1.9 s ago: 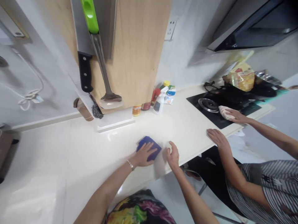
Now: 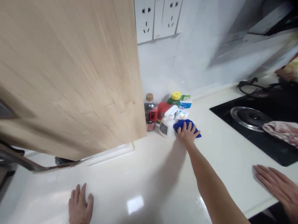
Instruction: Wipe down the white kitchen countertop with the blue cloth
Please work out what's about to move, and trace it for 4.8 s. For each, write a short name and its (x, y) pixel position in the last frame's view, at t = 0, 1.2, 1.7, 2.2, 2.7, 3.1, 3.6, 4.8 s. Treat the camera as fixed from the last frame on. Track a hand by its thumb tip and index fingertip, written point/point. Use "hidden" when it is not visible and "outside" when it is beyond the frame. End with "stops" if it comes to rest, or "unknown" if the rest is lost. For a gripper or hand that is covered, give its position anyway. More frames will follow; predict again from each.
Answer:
blue cloth: (187, 128) (196, 218) outside (151, 204) (155, 157) (153, 142) (152, 156) outside
left hand: (89, 195)/(84, 185) (89, 199)/(84, 186) (89, 198)/(85, 186) (73, 209)/(69, 198) (73, 209)/(68, 199) (74, 208)/(69, 198) (76, 208)/(69, 198) unknown
right hand: (181, 128)/(185, 123) (189, 219)/(197, 204) outside/(134, 210) (145, 211)/(144, 194) (150, 159)/(153, 149) (148, 144)/(152, 136) (147, 158)/(150, 148) outside/(142, 214)

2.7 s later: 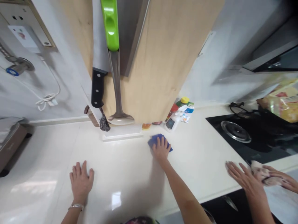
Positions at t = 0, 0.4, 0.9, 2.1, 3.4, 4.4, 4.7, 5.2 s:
blue cloth: (160, 144) (159, 133) (158, 142) (148, 192) outside (93, 220) outside (93, 220)
right hand: (155, 145)/(159, 138) (155, 133)/(159, 128) (153, 143)/(157, 137) (143, 197)/(146, 182) outside outside/(86, 212) outside outside/(84, 216)

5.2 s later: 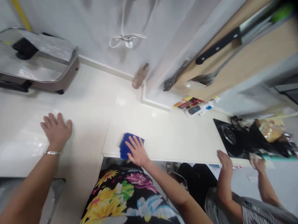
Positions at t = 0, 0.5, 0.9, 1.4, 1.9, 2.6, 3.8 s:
blue cloth: (131, 146) (178, 151) (188, 151) (179, 137) (151, 114) (127, 109) (120, 115)
left hand: (70, 121)/(60, 114) (72, 120)/(64, 112) (74, 120)/(65, 110) (73, 120)/(63, 108) (71, 121)/(60, 111) (68, 123)/(58, 115) (66, 121)/(56, 116)
right hand: (128, 154)/(126, 142) (175, 154)/(177, 146) (184, 151)/(187, 146) (175, 133)/(180, 132) (147, 112)/(152, 108) (123, 114)/(123, 105) (117, 118)/(118, 110)

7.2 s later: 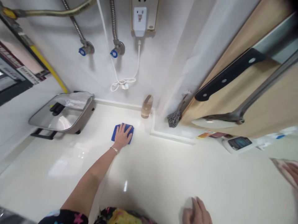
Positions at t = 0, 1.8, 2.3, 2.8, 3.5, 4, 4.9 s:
blue cloth: (122, 134) (122, 124) (125, 114) (124, 128) (158, 170) (157, 172) (210, 163)
left hand: (131, 134)/(131, 127) (130, 124)/(130, 117) (132, 114)/(130, 108) (132, 128)/(131, 121) (168, 179)/(169, 165) (113, 147)/(109, 139) unknown

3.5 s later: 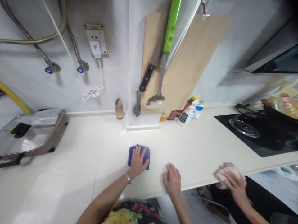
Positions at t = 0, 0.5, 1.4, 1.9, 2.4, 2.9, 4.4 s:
blue cloth: (139, 157) (138, 157) (173, 139) (172, 128) (170, 129) (160, 144) (132, 143)
left hand: (147, 160)/(145, 149) (95, 153)/(90, 148) unknown
right hand: (167, 174)/(167, 166) (138, 159)/(138, 150) (168, 140)/(170, 134) (168, 127)/(170, 122) (165, 129)/(167, 123) (155, 146)/(155, 138) (127, 145)/(130, 137)

